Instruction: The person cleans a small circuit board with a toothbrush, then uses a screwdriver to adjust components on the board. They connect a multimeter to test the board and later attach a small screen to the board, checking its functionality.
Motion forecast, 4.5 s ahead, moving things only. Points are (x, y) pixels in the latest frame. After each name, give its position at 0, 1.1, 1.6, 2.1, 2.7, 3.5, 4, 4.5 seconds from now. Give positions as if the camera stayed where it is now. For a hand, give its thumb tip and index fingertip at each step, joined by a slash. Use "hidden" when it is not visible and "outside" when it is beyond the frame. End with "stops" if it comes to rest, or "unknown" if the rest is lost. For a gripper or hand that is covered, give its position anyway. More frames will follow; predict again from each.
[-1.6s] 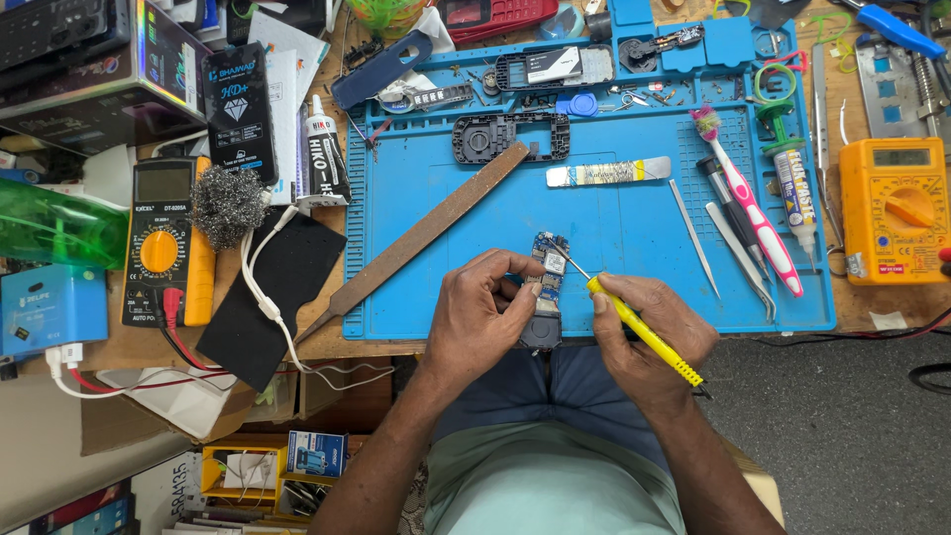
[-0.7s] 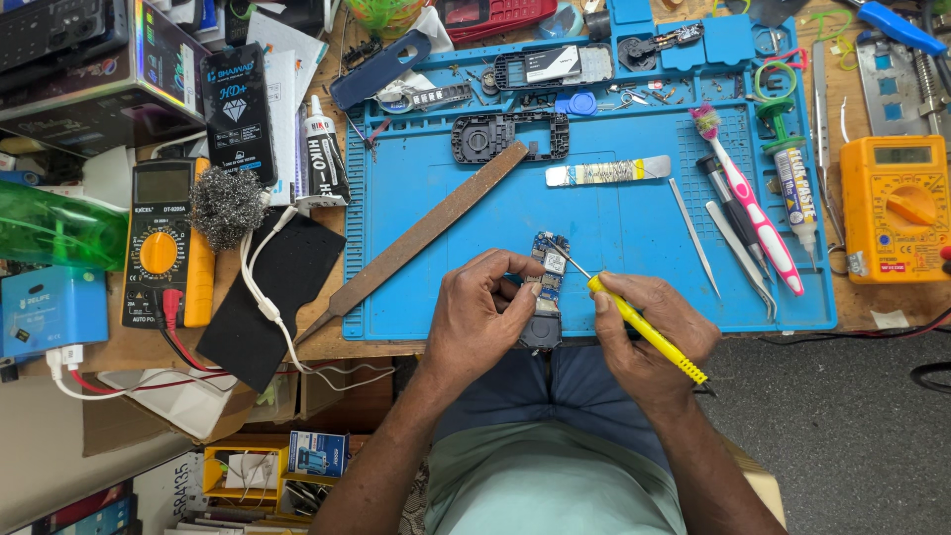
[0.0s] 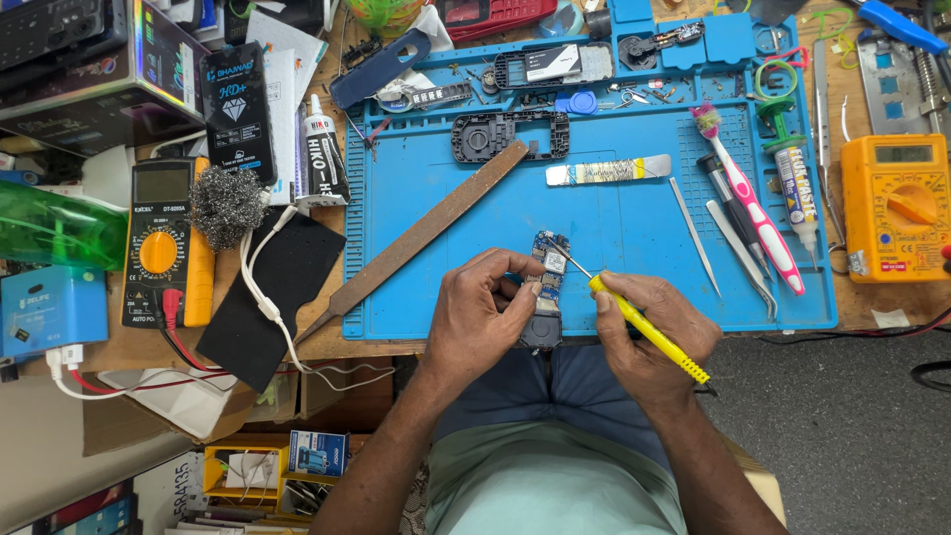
small phone circuit board with screen: (545, 288) (545, 288) (545, 288) (545, 287) (525, 286) (438, 197) (491, 246) (516, 254)
yellow-handled soldering iron: (639, 322) (647, 323) (641, 323) (649, 323) (713, 360) outside outside outside
left hand: (534, 285)/(539, 272) (534, 285)/(539, 272) (534, 285)/(539, 272) (534, 282)/(538, 272) (516, 284)/(525, 261) (432, 187)/(438, 173) (490, 266)/(491, 226) (522, 273)/(521, 227)
right hand: (600, 290)/(608, 275) (608, 288)/(614, 273) (602, 288)/(611, 273) (610, 287)/(615, 272) (673, 319)/(682, 303) outside outside (768, 286)/(779, 262)

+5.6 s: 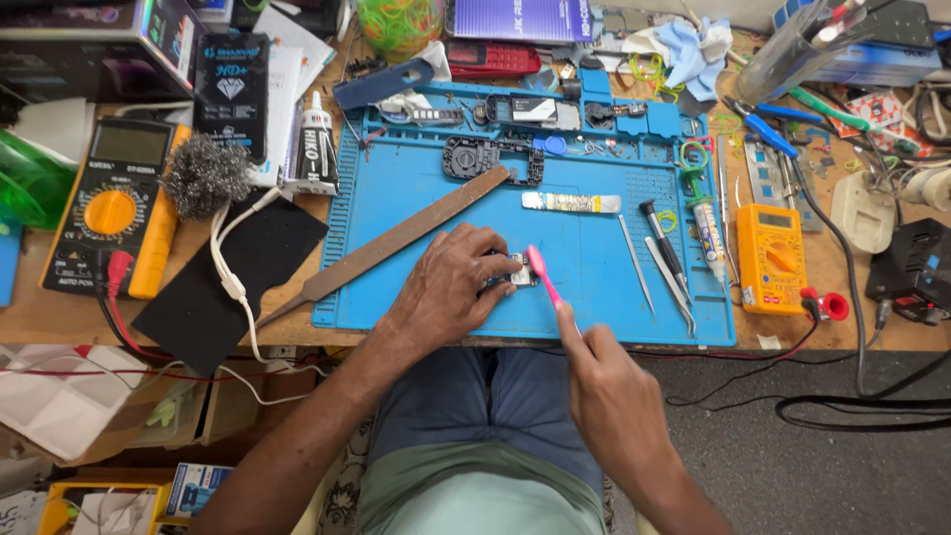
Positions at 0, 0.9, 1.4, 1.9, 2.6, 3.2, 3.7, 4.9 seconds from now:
small phone circuit board with screen: (514, 270) (515, 275) (530, 288) (508, 278) (493, 300) (502, 277) stops
pink and white toothbrush: (550, 285) (632, 275) (660, 275) stops
left hand: (512, 289)/(517, 270) (513, 285)/(517, 266) (510, 294)/(535, 260) (489, 258)/(493, 245) (482, 278)/(488, 253) (412, 322)/(407, 323) (304, 374)/(298, 372) (456, 394)/(463, 388)
right hand: (575, 359)/(563, 307) (653, 330)/(641, 287) (559, 292)/(564, 247) (578, 263)/(589, 227) (547, 402)/(547, 376) (551, 348)/(546, 326) (563, 382)/(551, 353) (500, 410)/(495, 370)

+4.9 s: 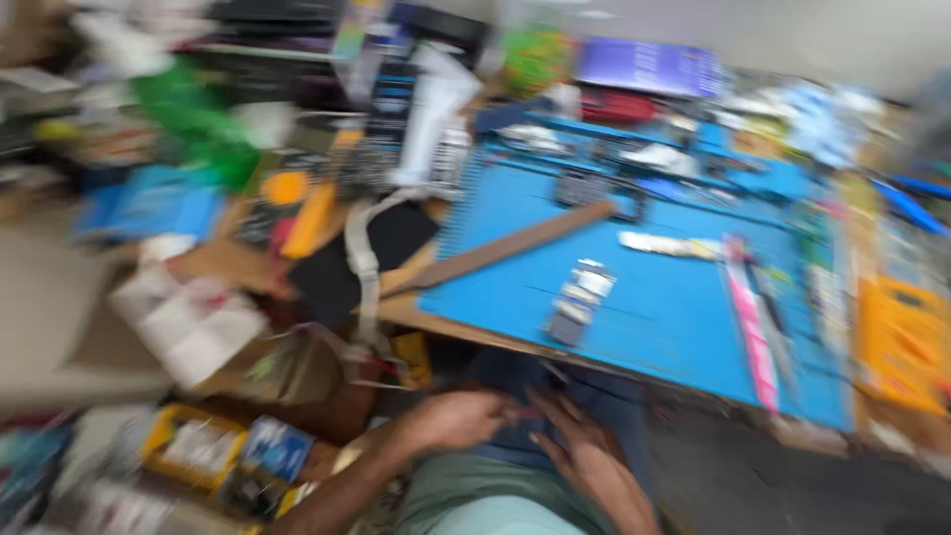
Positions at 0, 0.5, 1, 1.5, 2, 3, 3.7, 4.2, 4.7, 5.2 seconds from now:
small phone circuit board with screen: (580, 302) (580, 302) (600, 280) (588, 321) (610, 345) (619, 365) (592, 323) (585, 306) (595, 303) (595, 303)
red USB cable with white plug: hidden hidden hidden (482, 404) (498, 402) (516, 420) (557, 374) (505, 377) (519, 368) (519, 368)
left hand: (507, 412)/(514, 409) (593, 282)/(580, 256) (622, 262)/(604, 224) (598, 312)/(600, 274) (605, 336)/(624, 312) (607, 355)/(631, 333) (582, 292)/(577, 266) (576, 272)/(563, 243) (403, 360)/(403, 339) (509, 456)/(514, 437)

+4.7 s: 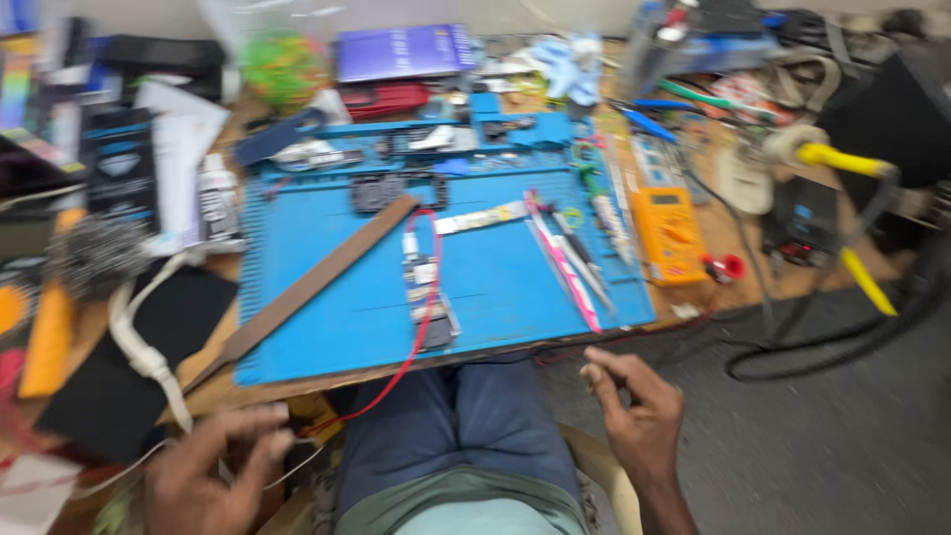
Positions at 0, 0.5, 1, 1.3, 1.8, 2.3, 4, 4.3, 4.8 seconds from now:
red multimeter probe: hidden hidden (573, 429) (603, 469) (521, 252) (491, 237) (470, 244) (415, 255) (409, 254)
black multimeter probe: hidden hidden hidden hidden (329, 292) (391, 252) (392, 264) (334, 264) (323, 265)
left hand: (288, 431)/(279, 409) (443, 465)/(443, 444) (538, 446)/(535, 437) (571, 478)/(579, 451) (365, 285)/(359, 277) (414, 256)/(408, 249) (410, 271)/(410, 265) (362, 270)/(356, 257) (353, 272)/(348, 264)
right hand: (588, 368)/(586, 348) (542, 372)/(572, 350) (577, 466)/(556, 419) (542, 437)/(531, 408) (560, 239)/(530, 234) (463, 249)/(480, 230) (458, 263)/(456, 253) (401, 264)/(412, 250) (392, 265)/(405, 249)

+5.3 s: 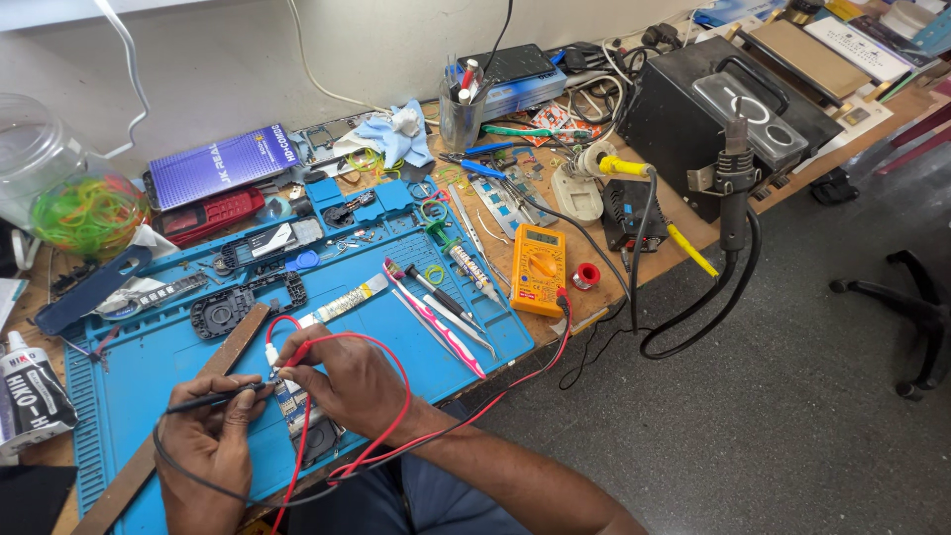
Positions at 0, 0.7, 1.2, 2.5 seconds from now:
red multimeter probe: (297, 355) (258, 396) (183, 407) (294, 352)
black multimeter probe: (212, 398) (227, 420) hidden (382, 326)
left hand: (250, 393)/(238, 383) (250, 431)/(231, 396) (207, 408)/(198, 388) (323, 351)/(319, 342)
right hand: (285, 374)/(289, 352) (264, 441)/(237, 386) (286, 408)/(268, 367) (353, 345)/(352, 336)

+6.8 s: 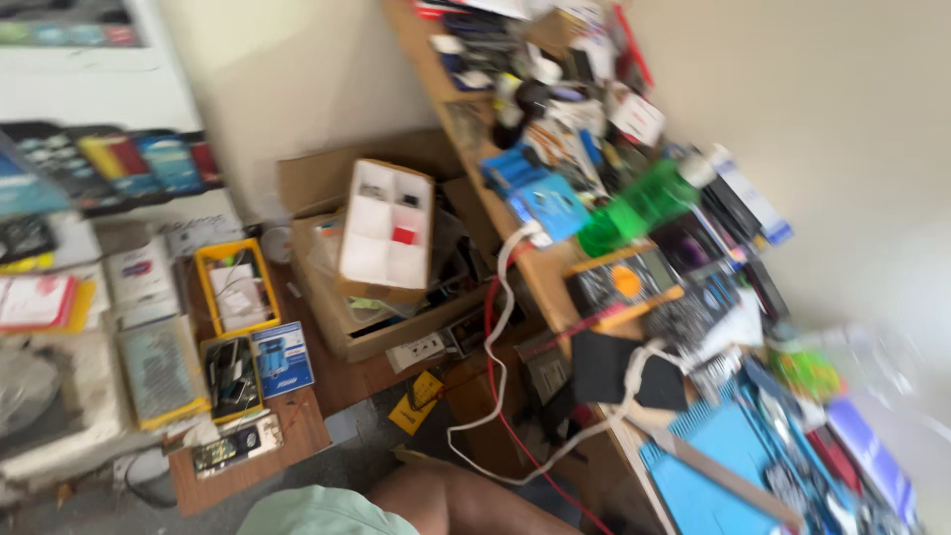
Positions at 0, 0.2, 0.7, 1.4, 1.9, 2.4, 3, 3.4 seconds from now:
small phone circuit board with screen: hidden outside (632, 516) (628, 524) outside outside outside outside
red USB cable with white plug: (520, 443) (520, 443) (520, 443) (429, 383) (486, 427) outside outside (445, 348)

